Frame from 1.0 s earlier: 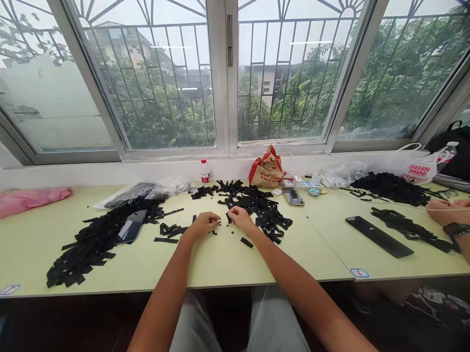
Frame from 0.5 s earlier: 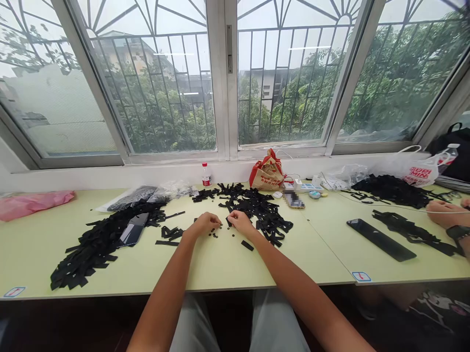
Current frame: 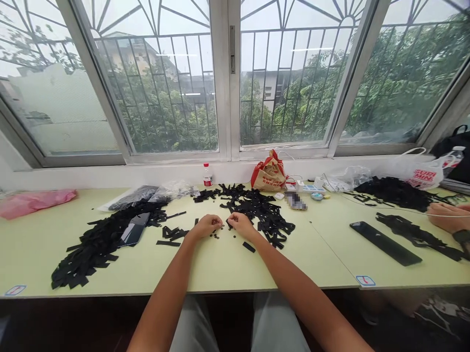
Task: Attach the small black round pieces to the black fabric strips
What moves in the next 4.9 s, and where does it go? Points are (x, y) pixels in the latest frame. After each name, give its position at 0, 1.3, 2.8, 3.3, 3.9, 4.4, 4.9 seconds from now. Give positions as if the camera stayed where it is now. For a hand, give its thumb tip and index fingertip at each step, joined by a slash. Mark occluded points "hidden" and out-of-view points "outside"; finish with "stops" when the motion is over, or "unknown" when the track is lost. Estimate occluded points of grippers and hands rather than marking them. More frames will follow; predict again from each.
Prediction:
black fabric strip: (229, 225) (225, 223) (224, 222) (225, 221) (229, 213) (244, 212) (242, 212)
left hand: (222, 226)/(221, 227) (226, 220)/(225, 224) (225, 219)/(224, 224) (226, 217)/(224, 222) (223, 216)/(221, 220) (214, 218)/(216, 218) (208, 220)/(214, 217)
right hand: (229, 221)/(229, 223) (226, 221)/(227, 224) (227, 220)/(225, 224) (228, 218)/(225, 220) (231, 214)/(232, 216) (244, 206)/(245, 203) (242, 205)/(240, 204)

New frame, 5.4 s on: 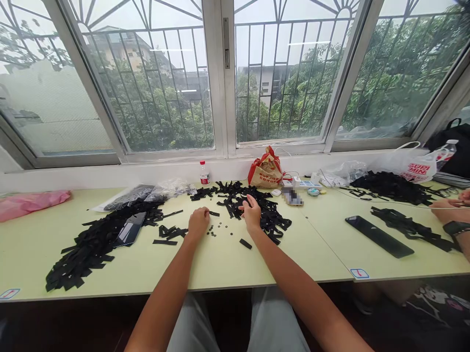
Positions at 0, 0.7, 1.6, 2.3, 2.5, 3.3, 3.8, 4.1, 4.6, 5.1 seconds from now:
black fabric strip: (213, 213) (220, 217) (231, 215) (231, 217) (230, 218) (227, 218) (224, 214) stops
left hand: (207, 212)/(211, 213) (221, 211)/(220, 219) (214, 224)/(220, 226) (230, 231)/(223, 226) (227, 228)/(225, 225) (221, 221)/(222, 223) (221, 213)/(221, 217) (223, 210)/(223, 214) (223, 211)/(221, 206) (223, 212)/(222, 208)
right hand: (244, 202)/(246, 196) (224, 214)/(222, 213) (230, 209)/(229, 209) (230, 211)/(229, 212) (230, 213)/(228, 214) (228, 215)/(225, 215) (225, 213)/(224, 214) (227, 209)/(226, 209) (225, 212)/(224, 211) (226, 213)/(224, 215)

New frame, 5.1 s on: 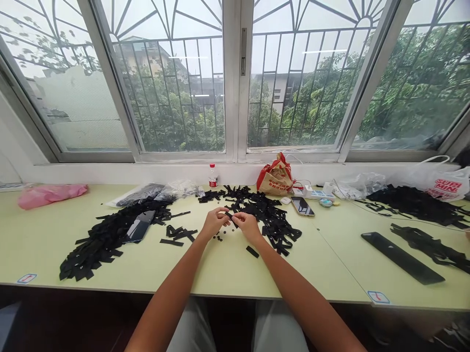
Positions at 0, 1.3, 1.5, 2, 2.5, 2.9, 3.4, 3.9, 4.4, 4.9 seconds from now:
left hand: (231, 216)/(230, 212) (234, 216)/(229, 222) stops

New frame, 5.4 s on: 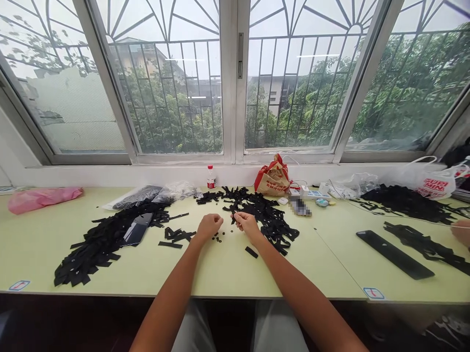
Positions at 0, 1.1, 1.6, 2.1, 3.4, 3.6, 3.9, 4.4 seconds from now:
left hand: (223, 220)/(221, 226) (217, 222)/(219, 223) (224, 231)/(227, 232) (225, 225)/(226, 226) (231, 220)/(230, 224) stops

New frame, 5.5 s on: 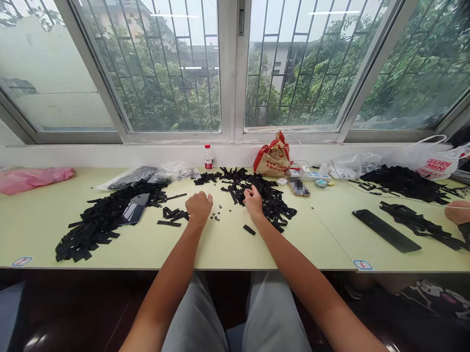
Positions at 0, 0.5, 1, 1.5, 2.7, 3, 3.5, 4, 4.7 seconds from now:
black fabric strip: hidden hidden (211, 199) (215, 197) (225, 194) (225, 194) (228, 195) (228, 199) (226, 200)
left hand: (209, 195)/(204, 199) (215, 199)/(211, 201) (208, 199)/(209, 200) (212, 196)/(214, 197) (225, 196)/(224, 191) (226, 195)/(224, 189) (221, 207)/(223, 207) (219, 211)/(223, 210) (224, 211)/(222, 212)
right hand: (246, 191)/(251, 184) (247, 191)/(253, 183) (247, 190)/(252, 180) (249, 192)/(254, 184) (231, 198)/(229, 200) (229, 198)/(228, 199) (232, 197)/(230, 198) (231, 200)/(229, 203) (229, 201)/(227, 203)

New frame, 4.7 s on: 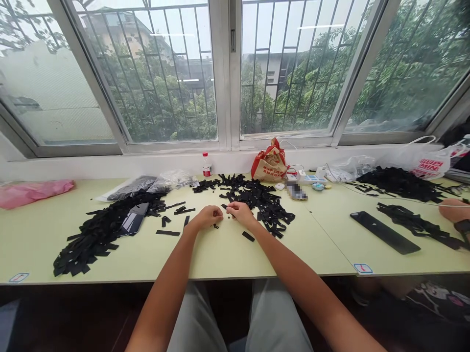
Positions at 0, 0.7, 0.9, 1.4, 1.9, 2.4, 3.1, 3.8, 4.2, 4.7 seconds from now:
left hand: (223, 218)/(222, 219) (220, 204)/(219, 206) (220, 204)/(218, 206) (226, 205)/(225, 205) (227, 207)/(227, 210) (227, 207)/(226, 211) (227, 208)/(225, 210) (227, 208)/(222, 211) (228, 207)/(223, 211) (227, 207)/(226, 212)

